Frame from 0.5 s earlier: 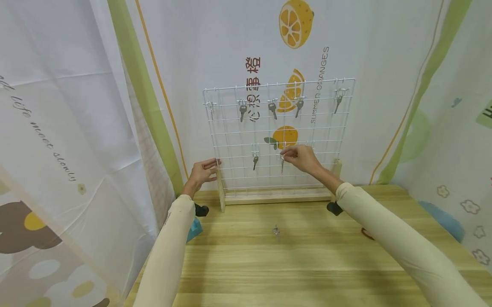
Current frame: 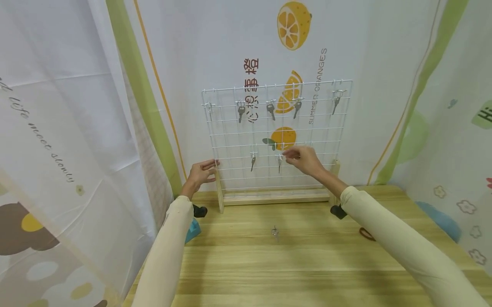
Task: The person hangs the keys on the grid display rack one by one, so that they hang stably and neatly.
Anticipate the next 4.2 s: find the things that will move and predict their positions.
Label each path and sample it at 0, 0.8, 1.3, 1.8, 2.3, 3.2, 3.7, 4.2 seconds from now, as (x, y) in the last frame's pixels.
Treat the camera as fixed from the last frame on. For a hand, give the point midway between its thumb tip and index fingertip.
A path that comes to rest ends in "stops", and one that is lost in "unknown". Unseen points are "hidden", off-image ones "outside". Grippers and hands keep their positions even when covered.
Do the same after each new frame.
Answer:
small silver key with ring: (275, 232) (275, 232) (275, 232) (275, 232) (276, 233) (288, 215) (297, 199) (307, 181)
right hand: (286, 158) (288, 200) (279, 219) (273, 227) (274, 228) (286, 211) (297, 192) (308, 174)

